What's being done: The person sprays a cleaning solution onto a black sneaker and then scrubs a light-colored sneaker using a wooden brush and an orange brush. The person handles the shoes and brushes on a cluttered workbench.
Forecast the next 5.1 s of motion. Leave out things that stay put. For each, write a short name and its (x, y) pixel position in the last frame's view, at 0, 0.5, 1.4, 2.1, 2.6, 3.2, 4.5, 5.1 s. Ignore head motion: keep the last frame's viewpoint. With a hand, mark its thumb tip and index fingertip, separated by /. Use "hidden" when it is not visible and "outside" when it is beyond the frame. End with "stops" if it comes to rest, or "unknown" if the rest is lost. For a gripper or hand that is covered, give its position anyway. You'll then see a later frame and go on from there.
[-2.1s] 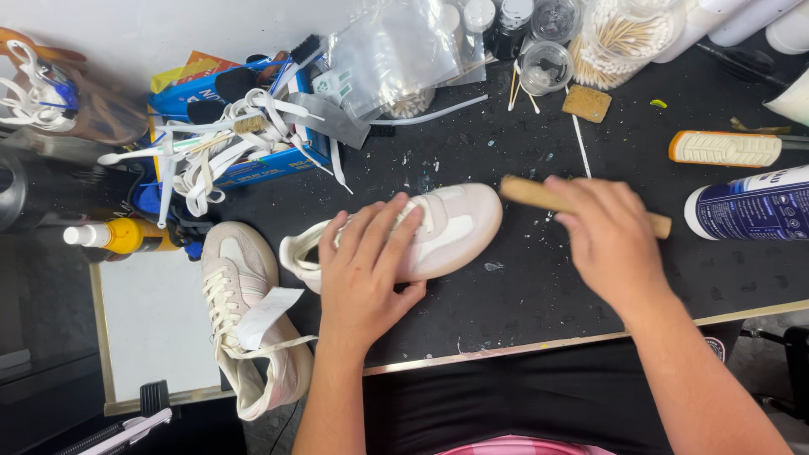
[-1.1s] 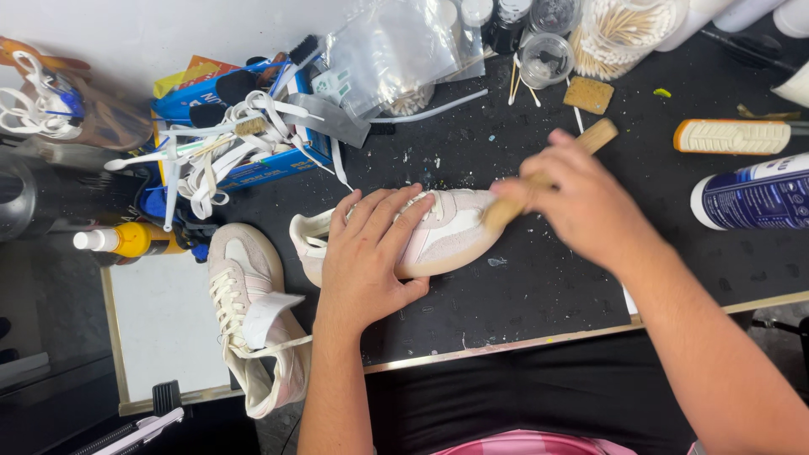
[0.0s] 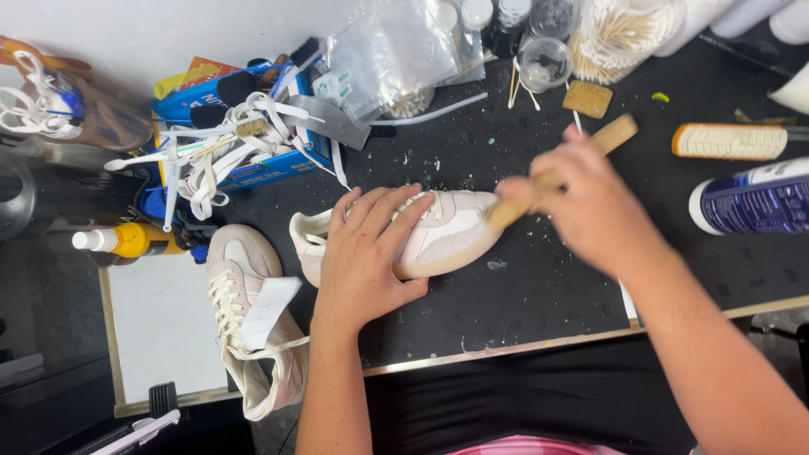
long wooden brush: (561, 172) (546, 184) (543, 186) (553, 186) (558, 190) (575, 172) (551, 263) (563, 250)
right hand: (543, 200)/(499, 193) (527, 212)/(490, 204) (535, 200)/(495, 189) (532, 210)/(501, 197) (533, 209)/(504, 196) (539, 205)/(503, 193) (515, 255)/(516, 211) (514, 253)/(519, 211)

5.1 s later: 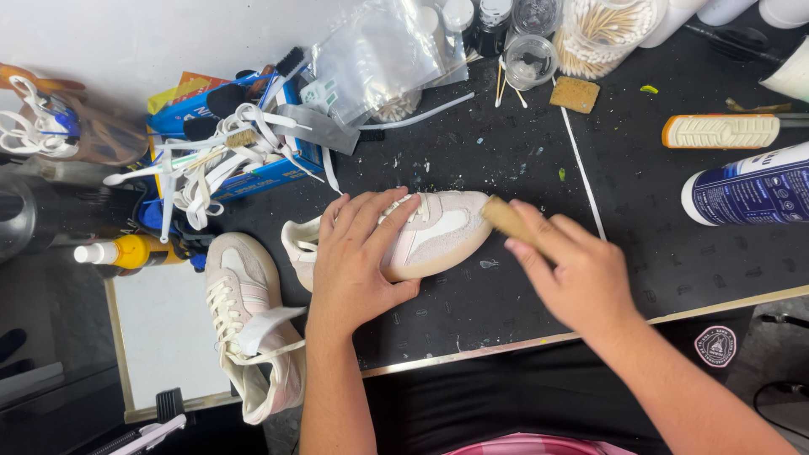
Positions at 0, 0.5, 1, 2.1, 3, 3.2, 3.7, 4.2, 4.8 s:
light beige suede sneaker: (391, 240) (389, 239) (387, 248) (382, 264) (385, 261) (383, 272) (392, 270) (393, 269) (378, 243)
long wooden brush: (547, 246) (571, 222) (591, 218) stops
orange brush with white rubber bristles: (720, 131) (720, 131) (725, 129) (490, 290) (472, 232) (493, 204) (542, 163) (535, 193) (517, 227)
left hand: (414, 286)/(417, 200) (414, 284)/(415, 201) (414, 293)/(386, 228) (413, 301)/(399, 222) (417, 304)/(407, 224) (418, 305)/(407, 227) (424, 307)/(416, 238) (424, 304)/(420, 260) (396, 266)/(404, 243)
right hand: (504, 252)/(507, 209) (534, 225)/(540, 184) (649, 155)/(686, 86) (490, 334)/(480, 296) (481, 270)/(488, 225) (488, 250)/(501, 206) (521, 216)/(544, 166) (514, 244)/(537, 190) (513, 272)/(519, 223)

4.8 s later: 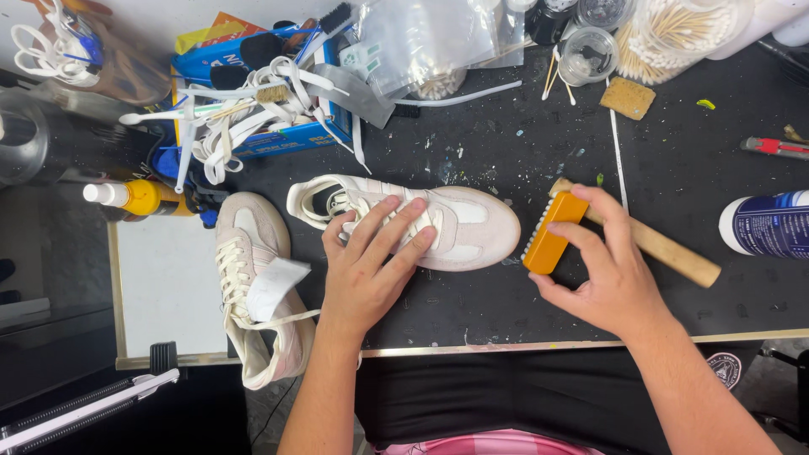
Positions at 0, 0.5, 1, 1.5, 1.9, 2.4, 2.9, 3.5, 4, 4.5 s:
light beige suede sneaker: (404, 226) (414, 218) (418, 210) (416, 208) (417, 210) (421, 205) (422, 208) (421, 210) (423, 212) (423, 220)
orange brush with white rubber bristles: (554, 231) (518, 243) (513, 231) (518, 224) (538, 208) (500, 239) (530, 226) (600, 210) (551, 232) (544, 236)
left hand: (418, 253)/(432, 230) (434, 269)/(464, 198) (446, 266)/(470, 185) (446, 265)/(468, 181) (447, 263)/(469, 179) (449, 262)/(469, 176) (449, 261)/(469, 176) (456, 267)/(465, 195) (486, 254)/(487, 200) (421, 190)/(407, 183)
right hand: (536, 276)/(554, 227) (493, 282)/(510, 234) (504, 264)/(515, 213) (505, 254)/(519, 206) (506, 253)/(519, 203) (484, 274)/(494, 227) (501, 258)/(519, 211) (564, 255)/(589, 198) (527, 275)/(556, 214) (522, 280)/(546, 219)

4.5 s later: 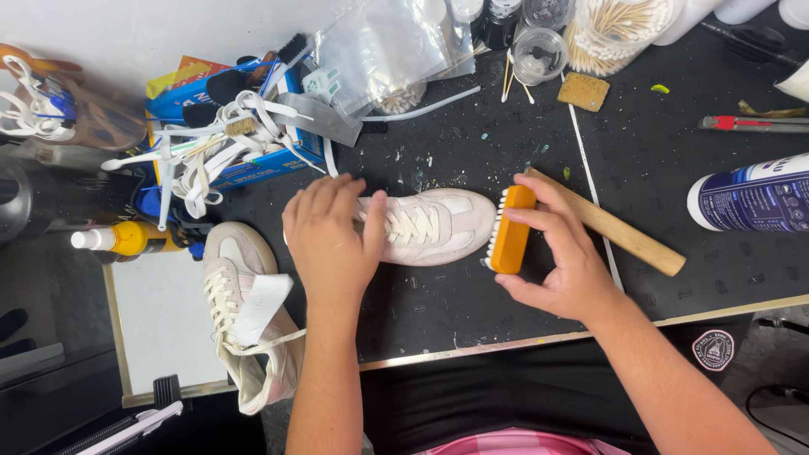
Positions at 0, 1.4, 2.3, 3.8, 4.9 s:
light beige suede sneaker: (392, 229) (382, 248) (380, 251) (387, 255) (390, 264)
orange brush with white rubber bristles: (511, 229) (468, 237) (497, 204) (557, 212) (467, 186)
left hand: (385, 200)/(372, 195) (368, 241)/(362, 229) (366, 242)/(361, 231) (367, 256)/(360, 239) (412, 309)/(351, 252)
right hand: (497, 274)/(509, 213) (460, 274)/(464, 224) (484, 246)/(494, 192) (639, 201)/(544, 187) (454, 232)/(473, 166)

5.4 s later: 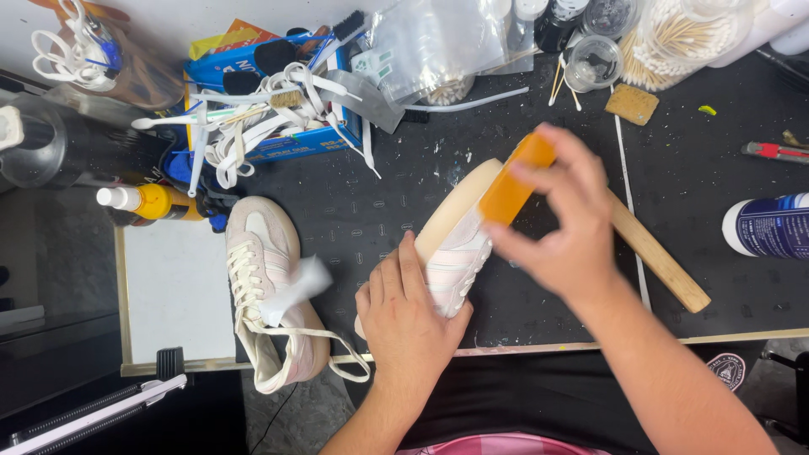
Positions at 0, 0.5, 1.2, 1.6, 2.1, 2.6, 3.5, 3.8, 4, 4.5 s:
orange brush with white rubber bristles: (517, 179) (493, 214) (525, 187) (526, 184) (485, 239) (524, 185) (541, 185) (542, 187) (487, 247) (534, 189)
right hand: (486, 229)/(512, 174) (470, 251)/(490, 205) (487, 242)/(507, 195) (486, 233)/(512, 185) (469, 275)/(483, 230) (487, 239)/(514, 192) (494, 240)/(515, 197) (492, 241)/(518, 202) (482, 267)/(499, 228) (487, 244)/(514, 205)

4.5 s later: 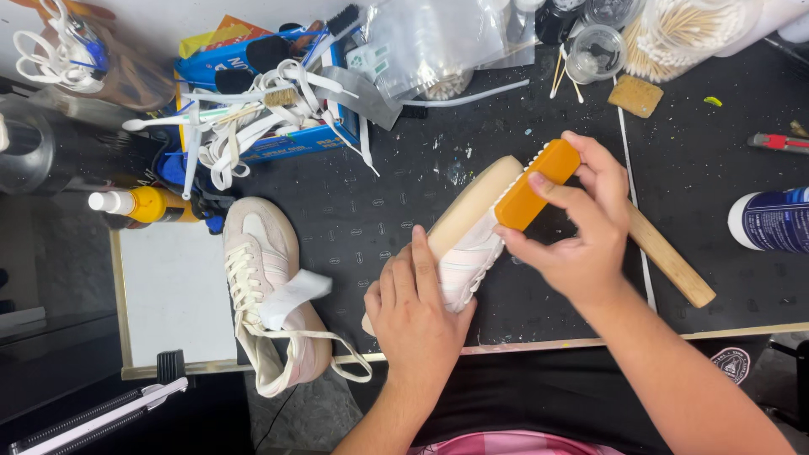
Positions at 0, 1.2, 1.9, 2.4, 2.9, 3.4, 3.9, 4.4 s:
orange brush with white rubber bristles: (537, 185) (575, 203) (552, 212) (544, 212) (520, 207) (542, 179) (500, 236) (541, 170)
left hand: (467, 304)/(414, 233) (474, 293)/(394, 218) (480, 270)/(444, 216) (505, 263)/(440, 177) (491, 256)/(445, 171) (495, 285)/(454, 166) (494, 288)/(450, 167) (494, 293)/(450, 170)
right hand: (489, 241)/(517, 201) (564, 253)/(598, 184) (541, 261)/(566, 193) (522, 259)/(558, 193) (490, 247)/(521, 198) (501, 239)/(525, 192) (489, 258)/(508, 211) (504, 230)/(527, 183)

